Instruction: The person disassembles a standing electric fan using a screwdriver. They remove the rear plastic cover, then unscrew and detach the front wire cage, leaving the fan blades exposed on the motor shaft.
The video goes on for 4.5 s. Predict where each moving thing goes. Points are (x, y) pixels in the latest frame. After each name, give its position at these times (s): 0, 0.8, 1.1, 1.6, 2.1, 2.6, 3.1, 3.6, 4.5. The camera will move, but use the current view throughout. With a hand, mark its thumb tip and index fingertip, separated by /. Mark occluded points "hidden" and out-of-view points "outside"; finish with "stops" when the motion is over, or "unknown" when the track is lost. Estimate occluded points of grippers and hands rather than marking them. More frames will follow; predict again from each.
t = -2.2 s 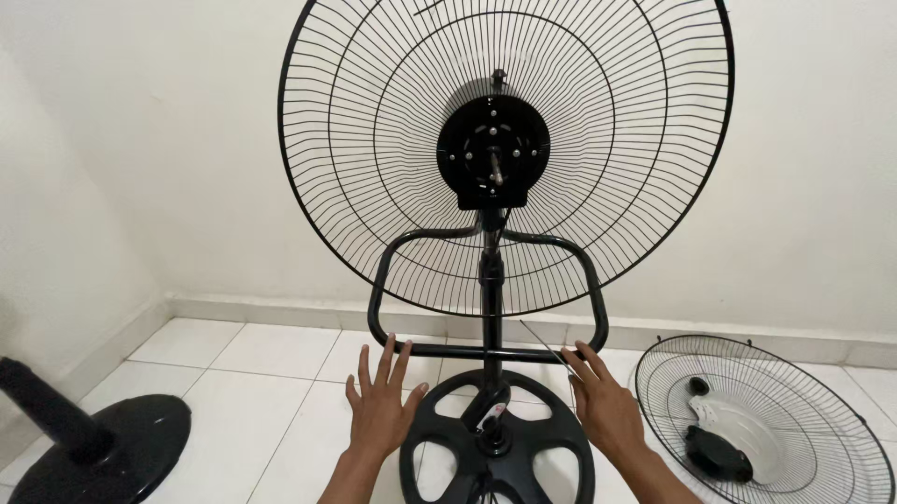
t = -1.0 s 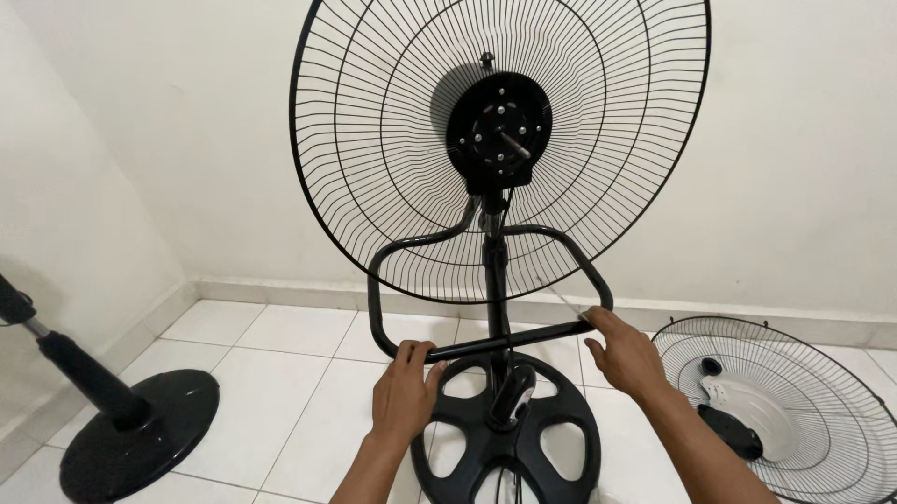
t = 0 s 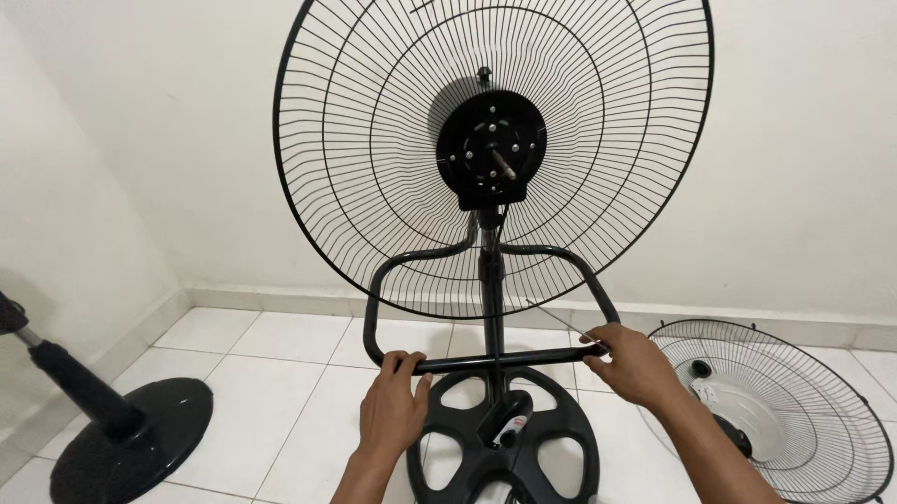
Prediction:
orange-handled screwdriver: (582, 333) (605, 195) (603, 190) (597, 186) (599, 191) (599, 191) (599, 192) (597, 189) (596, 176)
left hand: (427, 375)/(420, 358) (386, 255)/(321, 242) (371, 272)/(335, 248) (382, 286)/(362, 268) (412, 299)/(390, 285) (415, 296)/(397, 281) (414, 297)/(399, 282) (412, 296)/(398, 280) (426, 195)/(409, 164)
right hand: (587, 361)/(587, 345) (614, 197)/(615, 194) (612, 205)/(613, 193) (611, 198)/(607, 191) (612, 202)/(608, 195) (613, 205)/(608, 198) (614, 199)/(610, 198) (612, 198)/(609, 193) (605, 183)/(606, 180)

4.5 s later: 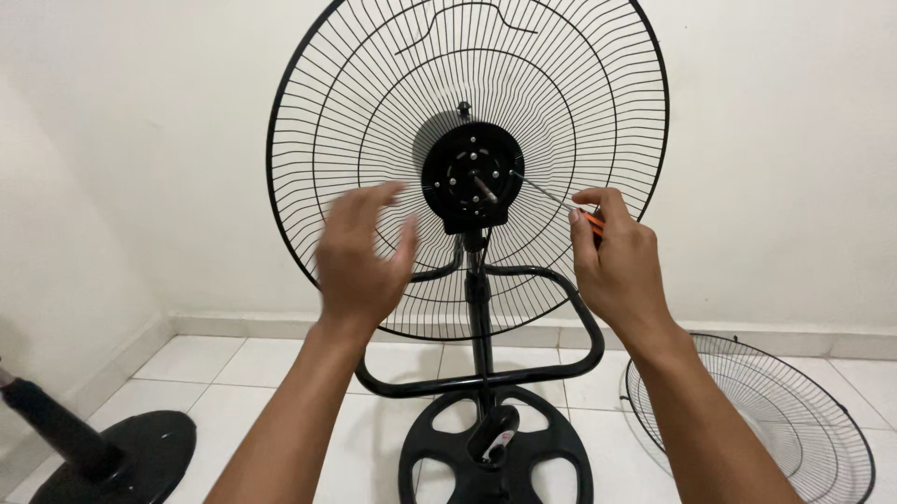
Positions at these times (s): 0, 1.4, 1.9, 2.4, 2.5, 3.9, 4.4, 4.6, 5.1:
orange-handled screwdriver: (568, 206) (566, 207) (563, 206) (558, 223) (561, 212) (564, 222) (565, 212) stops
left hand: (408, 224)/(392, 195) (483, 183)/(497, 194) (502, 205)/(521, 209) (529, 187)/(540, 191) (528, 186)/(541, 189) (537, 189)/(544, 190) (525, 180)/(534, 182) (528, 180)/(537, 183) (522, 185)/(533, 186)
right hand: (576, 212)/(577, 209) (576, 210)/(578, 201) (572, 217)/(578, 201) (562, 233)/(576, 229) (566, 225)/(569, 219) (567, 219)/(583, 239) (566, 226)/(584, 230) (575, 220)/(579, 218) (574, 224)/(580, 222)

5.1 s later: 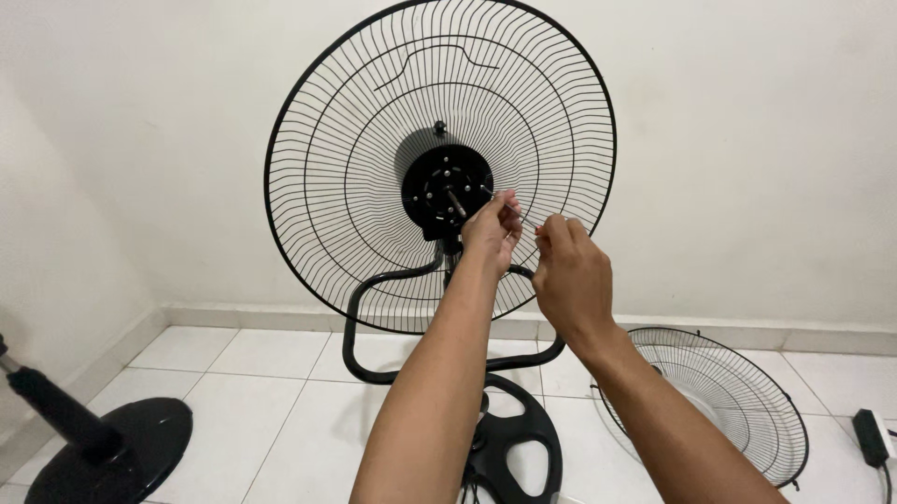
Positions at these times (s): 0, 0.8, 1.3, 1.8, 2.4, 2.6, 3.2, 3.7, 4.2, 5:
orange-handled screwdriver: (531, 227) (527, 236) (526, 232) (524, 221) (553, 234) (599, 286) (663, 399) (626, 400) (638, 382) (501, 209)
small silver screw: (482, 188) (486, 189) (487, 189) (485, 190) (484, 203) (510, 245) hidden hidden hidden hidden
left hand: (499, 196)/(509, 197) (499, 197)/(510, 193) (498, 195)/(507, 192) (482, 185)/(496, 196) (484, 197)/(491, 200) (512, 242)/(512, 241) (577, 460)/(576, 461) (569, 503)/(564, 492) (595, 415)/(591, 405) (439, 177)/(441, 180)
right hand: (538, 235)/(542, 234) (527, 253)/(539, 244) (527, 240)/(533, 236) (544, 248)/(532, 229) (566, 242)/(563, 235) (623, 295)/(616, 289) (677, 417)/(670, 416) (647, 411)/(639, 409) (652, 396)/(650, 393) (507, 217)/(508, 213)

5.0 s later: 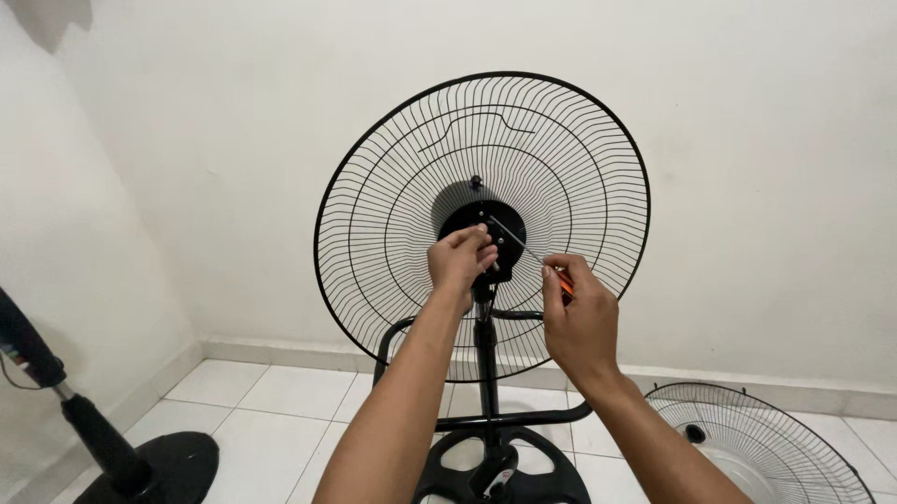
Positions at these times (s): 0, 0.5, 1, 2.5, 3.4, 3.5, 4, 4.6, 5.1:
orange-handled screwdriver: (540, 262) (521, 251) (517, 254) (519, 249) (521, 246) (520, 248) (511, 268) (513, 265) (508, 257)
left hand: (481, 229)/(482, 231) (489, 247)/(475, 226) (486, 246)/(472, 226) (485, 254)/(477, 236) (485, 257)/(478, 241) stops
right hand: (545, 269)/(545, 264) (532, 269)/(529, 258) (528, 273)/(523, 262) (530, 262)/(527, 254) (531, 258)/(530, 251) (530, 255)/(530, 251) (523, 282)/(524, 271) (517, 272)/(519, 262) (514, 269)/(517, 260)

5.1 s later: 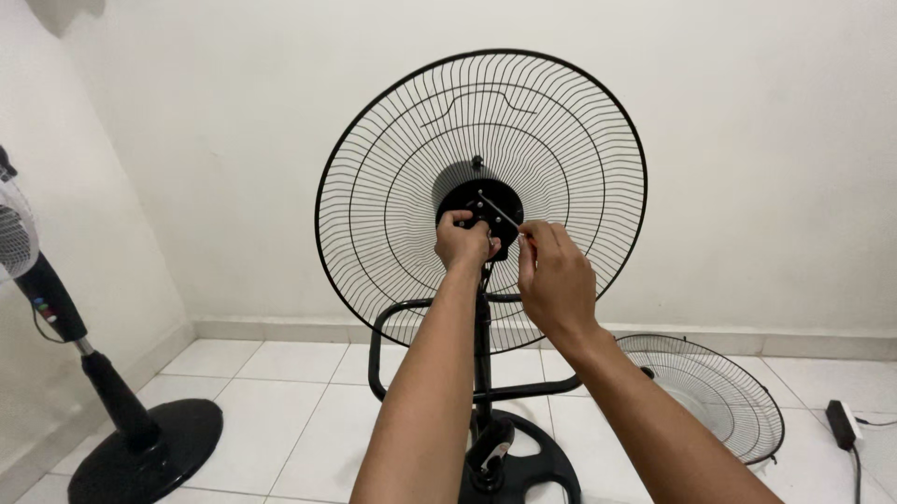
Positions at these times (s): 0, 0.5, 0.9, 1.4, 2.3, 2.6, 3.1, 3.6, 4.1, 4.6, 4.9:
orange-handled screwdriver: (517, 228) (520, 229) (521, 227) (521, 229) (521, 229) (521, 228) (521, 217) (510, 210) (513, 213) (513, 208) (522, 205)
right hand: (524, 239)/(525, 231) (527, 242)/(527, 238) (529, 241)/(529, 235) (528, 242)/(528, 238) (529, 243)/(529, 239) (525, 242)/(527, 235) (534, 231)/(532, 217) (531, 236)/(527, 225) (520, 221)/(528, 228) (524, 220)/(527, 217) (516, 204)/(530, 204)

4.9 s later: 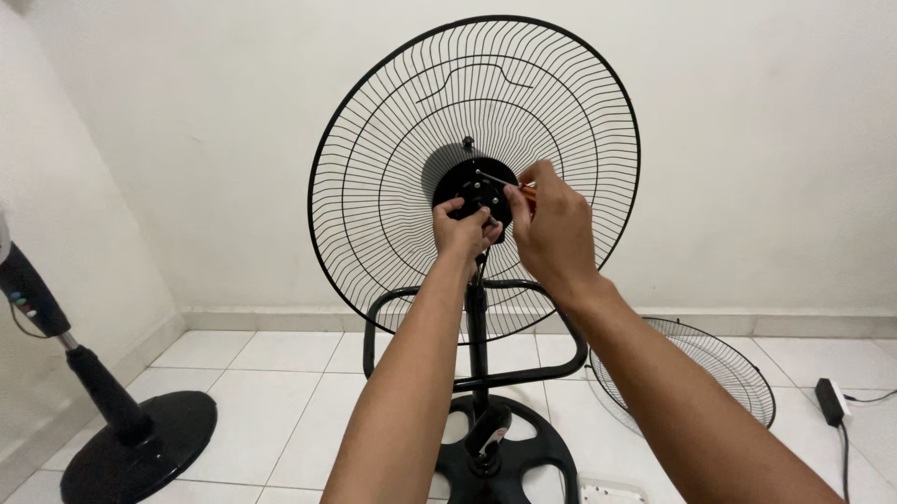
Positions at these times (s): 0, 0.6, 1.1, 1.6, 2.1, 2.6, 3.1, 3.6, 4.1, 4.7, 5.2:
orange-handled screwdriver: (513, 186) (514, 192) (509, 193) (518, 191) (522, 187) (522, 183) (521, 193) (504, 186) (509, 188) (509, 191) (616, 260)
left hand: (486, 211)/(462, 204) (485, 210)/(461, 202) (482, 211)/(460, 202) (484, 211)/(461, 201) (483, 211)/(459, 202) (477, 187)/(466, 172) (467, 180)/(471, 173) (472, 177)/(471, 169) (473, 175)/(464, 172) (473, 177)/(464, 174) (495, 222)/(491, 237)
right hand: (507, 185)/(522, 186) (517, 192)/(527, 193) (518, 198)/(522, 198) (526, 187)/(528, 190) (537, 203)/(535, 182) (536, 190)/(535, 186) (525, 196)/(531, 187) (511, 195)/(515, 193) (507, 202)/(517, 202) (519, 207)/(518, 194) (633, 273)/(628, 268)

